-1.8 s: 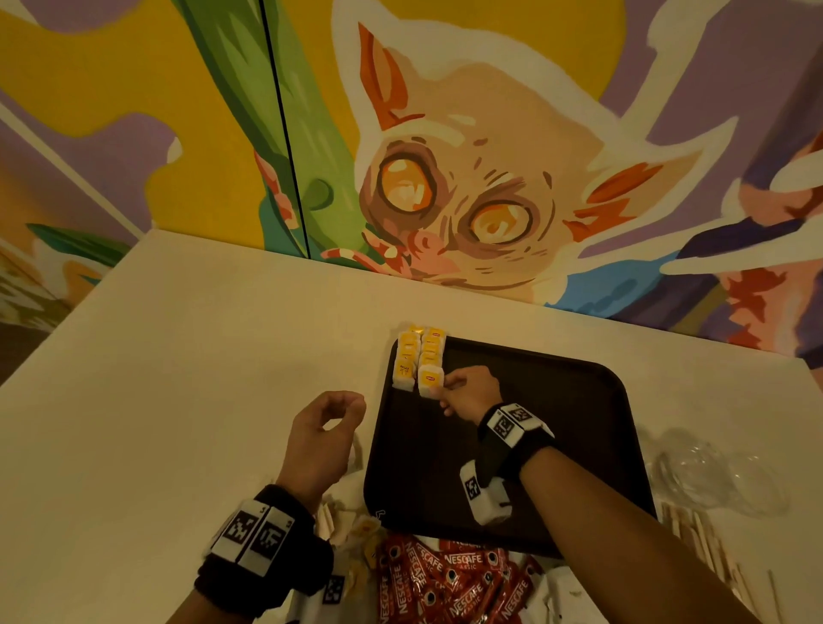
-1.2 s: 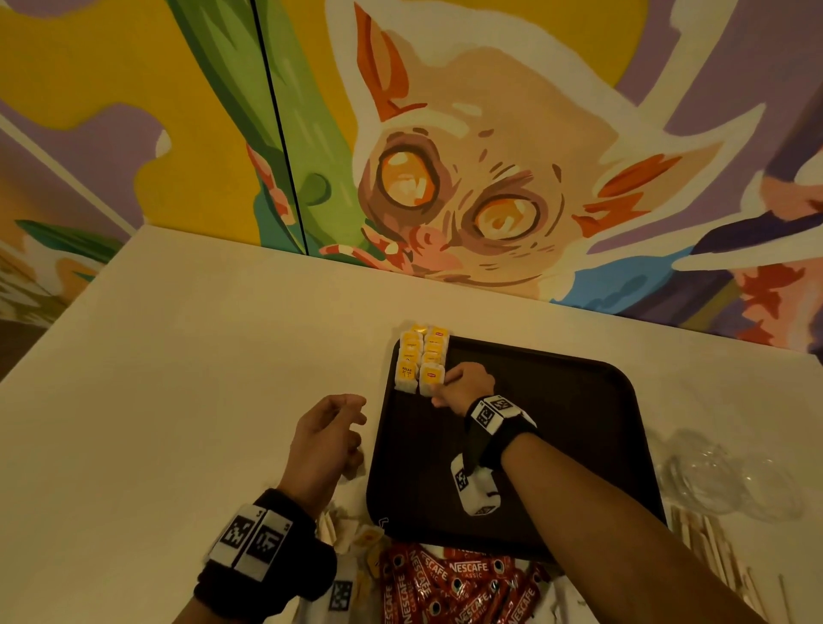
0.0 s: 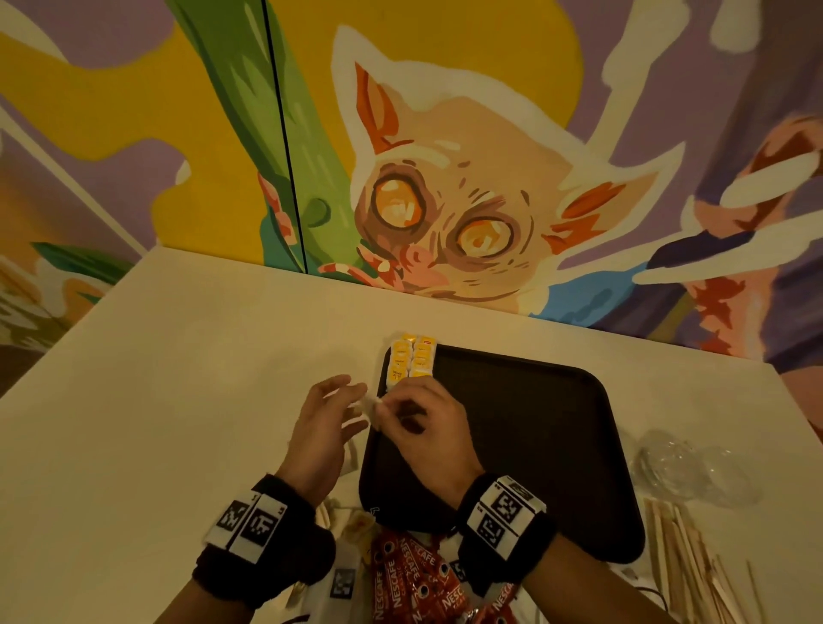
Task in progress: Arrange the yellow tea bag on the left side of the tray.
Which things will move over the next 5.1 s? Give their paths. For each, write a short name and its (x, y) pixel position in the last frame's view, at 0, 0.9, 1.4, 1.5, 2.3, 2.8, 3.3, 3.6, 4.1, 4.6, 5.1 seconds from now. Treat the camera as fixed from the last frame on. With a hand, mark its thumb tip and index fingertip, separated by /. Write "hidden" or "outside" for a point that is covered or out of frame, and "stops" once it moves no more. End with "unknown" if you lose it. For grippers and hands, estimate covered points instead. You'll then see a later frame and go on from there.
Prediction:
green-tag tea bag: (372, 409) (386, 394) (375, 400) (377, 400) (398, 417) (395, 409) (384, 393) (395, 385) stops
bunch of tea bags: hidden hidden hidden hidden hidden hidden hidden (302, 530) (302, 530) (292, 500) (270, 482)
left hand: (361, 382)/(361, 379) (374, 390)/(381, 385) (368, 394)/(378, 385) (371, 393)/(381, 386) (394, 419)/(403, 410) (388, 404)/(389, 394) (347, 405)/(346, 396) (317, 428)/(322, 428) (305, 495)/(295, 458) (314, 568)/(326, 494) (289, 479)/(284, 471)
right hand: (378, 408)/(380, 403) (386, 402)/(389, 373) (411, 401)/(404, 390) (412, 401)/(408, 382) (410, 403)/(396, 395) (407, 400)/(396, 389) (389, 397)/(388, 394) (401, 386)/(404, 383) (402, 393)/(413, 384) (329, 592)/(323, 517) (308, 568)/(320, 510)

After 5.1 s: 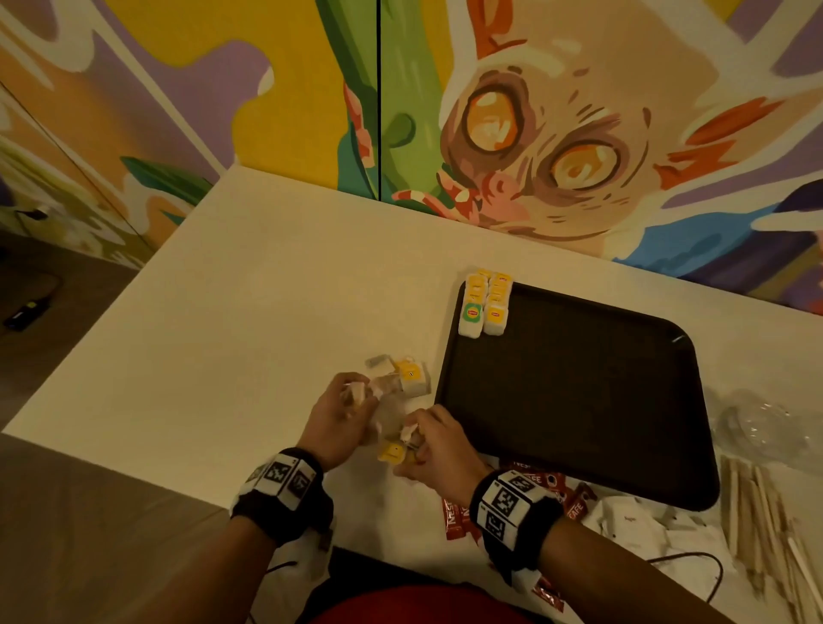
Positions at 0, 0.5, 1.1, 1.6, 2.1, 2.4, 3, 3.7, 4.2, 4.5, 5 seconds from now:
bunch of tea bags: (359, 392) (381, 369) (399, 367) (382, 350) (366, 338) (416, 345) (429, 355) (436, 360) (423, 343) (425, 342) (415, 341)
yellow-tag tea bag: hidden hidden hidden (423, 378) (455, 349) (461, 347) (467, 344) (474, 366) (467, 348) (471, 342) (503, 322)
left hand: (375, 392)/(369, 384) (392, 336)/(398, 356) (415, 357)/(426, 346) (414, 340)/(422, 360) (399, 322)/(389, 333) (456, 365)/(459, 340) (461, 361)/(468, 335) (465, 357)/(469, 357) (452, 338)/(455, 335) (449, 340)/(451, 334) (440, 340)/(443, 342)
right hand: (391, 469)/(400, 423) (386, 394)/(403, 352) (411, 390)/(415, 377) (436, 362)/(439, 359) (456, 344)/(460, 332) (453, 347)/(459, 335) (470, 360)/(468, 340) (483, 338)/(475, 332) (471, 355)/(456, 351) (469, 350)/(461, 347) (507, 325)/(508, 324)

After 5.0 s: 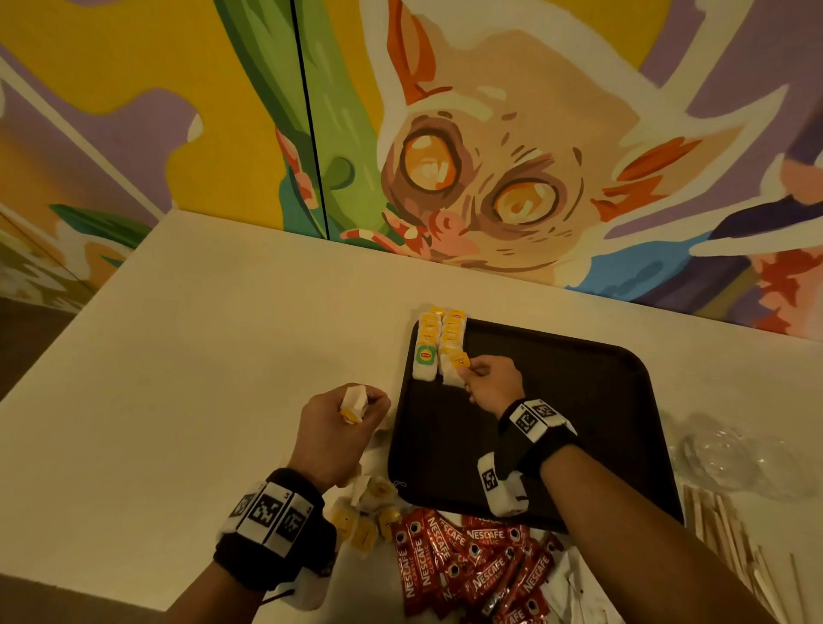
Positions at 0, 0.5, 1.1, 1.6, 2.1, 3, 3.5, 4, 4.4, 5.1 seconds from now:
bunch of tea bags: (354, 404) (349, 401) (341, 386) (313, 395) (351, 419) (356, 420) (354, 426) (340, 401) (338, 398) (344, 415)
yellow-tag tea bag: hidden hidden (373, 443) (379, 436) (398, 435) (393, 433) (407, 437) (398, 403) (413, 387) (421, 370)
left hand: (382, 399)/(385, 401) (382, 398)/(379, 403) (376, 375)/(370, 391) (348, 386)/(349, 393) (393, 435)/(400, 418) (394, 427)/(397, 425) (403, 441)/(405, 427) (390, 395)/(385, 392) (376, 390)/(374, 392) (382, 412)/(378, 415)
right hand: (461, 367)/(462, 365) (449, 375)/(458, 364) (369, 424)/(374, 422) (380, 435)/(372, 431) (393, 441)/(396, 433) (413, 419)/(410, 404) (406, 406)/(407, 389) (402, 416)/(392, 400) (416, 390)/(416, 390) (422, 380)/(427, 371)

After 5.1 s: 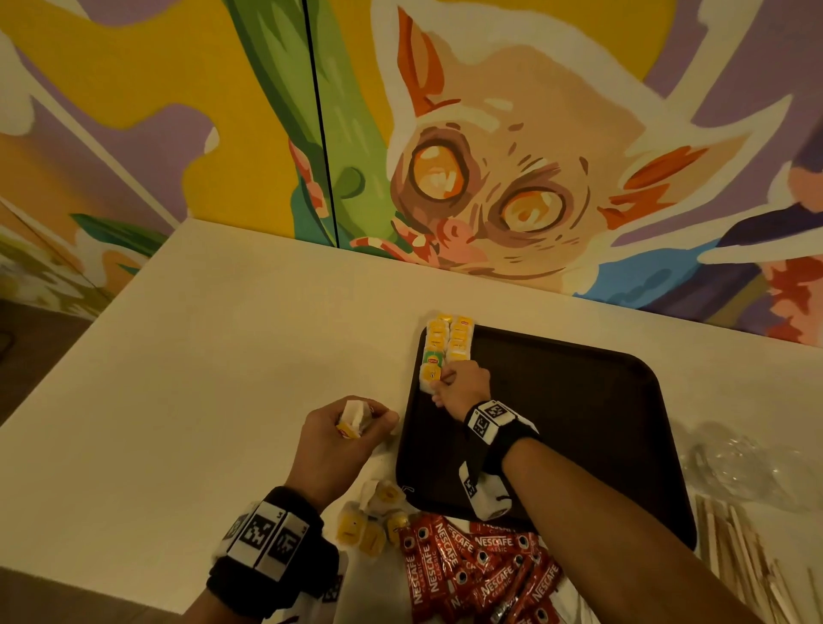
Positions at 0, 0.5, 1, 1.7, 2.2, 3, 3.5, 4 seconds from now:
bunch of tea bags: (354, 418) (370, 419) (378, 426) (369, 415) (377, 404) (385, 413) stops
yellow-tag tea bag: hidden hidden (393, 415) (424, 406) (426, 398) (430, 411) (432, 406) (428, 411)
left hand: (391, 416)/(387, 419) (410, 423)/(391, 426) (411, 436)/(398, 423) (395, 415)/(396, 414) (409, 404)/(419, 391) (424, 419)/(430, 390) (422, 400)/(427, 410) (419, 404)/(424, 419)
right hand: (430, 386)/(435, 377) (423, 368)/(427, 366) (392, 414)/(389, 410) (431, 386)/(426, 374) (440, 391)/(427, 381) (436, 405)/(428, 380) (444, 398)/(447, 372) (433, 414)/(436, 388)

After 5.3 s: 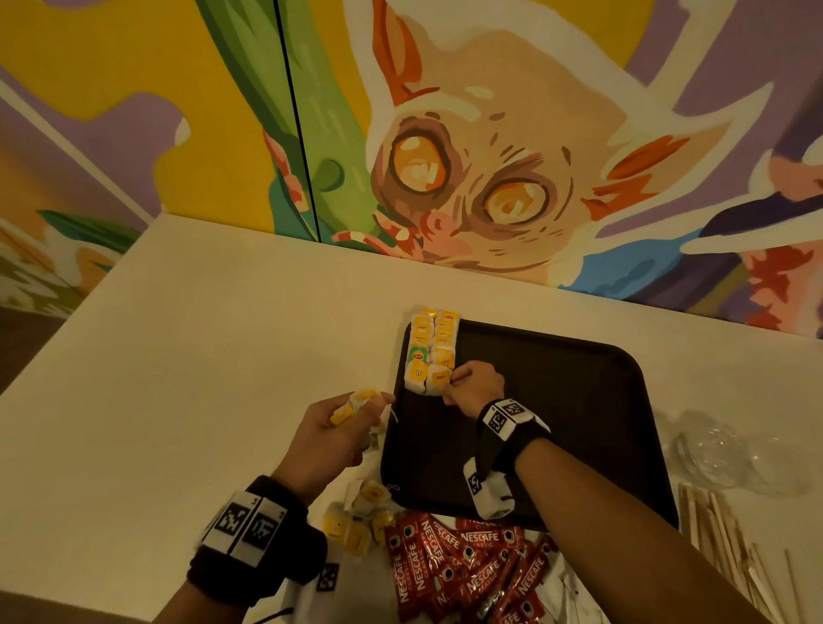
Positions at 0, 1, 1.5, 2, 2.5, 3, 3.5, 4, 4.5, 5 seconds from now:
bunch of tea bags: (354, 407) (363, 412) (359, 408) (358, 404) (362, 400) (362, 406) (359, 407) (346, 408) (329, 406) (328, 409)
yellow-tag tea bag: hidden (392, 399) (402, 402) (398, 411) (403, 409) (400, 412) (416, 413) (397, 403) (415, 391) (412, 386)
left hand: (378, 395)/(395, 400) (390, 418)/(393, 437) (378, 381)/(396, 407) (400, 408)/(405, 392) (401, 399)/(401, 404) (396, 406)/(402, 407) (409, 409)/(415, 406) (381, 399)/(382, 395) (352, 390)/(363, 390) (355, 395)/(362, 403)
right hand: (439, 400)/(447, 383) (395, 395)/(391, 391) (416, 391)/(408, 384) (403, 408)/(395, 401) (415, 402)/(412, 393) (410, 414)/(404, 412) (414, 395)/(404, 393) (393, 414)/(393, 422) (418, 393)/(423, 388) (418, 395)/(426, 386)

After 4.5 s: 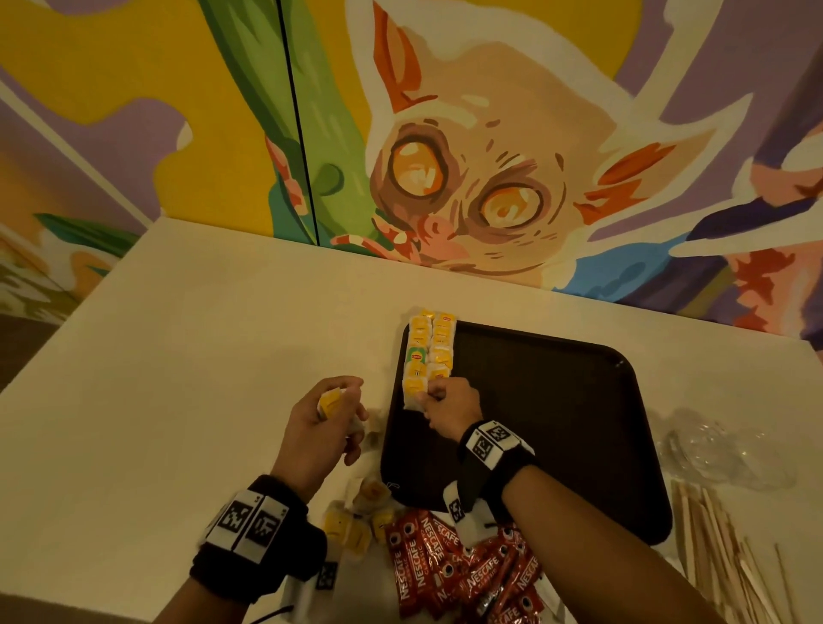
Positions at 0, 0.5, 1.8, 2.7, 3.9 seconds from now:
bunch of tea bags: (332, 403) (330, 406) (351, 417) (355, 420) (374, 408)
yellow-tag tea bag: hidden hidden (389, 404) (401, 429) (427, 413)
left hand: (354, 387)/(365, 387) (357, 392)/(363, 400) (390, 420)/(385, 413) (399, 432)/(400, 425) (421, 407)/(423, 399)
right hand: (417, 392)/(421, 388) (417, 395)/(424, 386) (396, 409)/(402, 405) (414, 425)/(400, 409) (427, 415)/(421, 396)

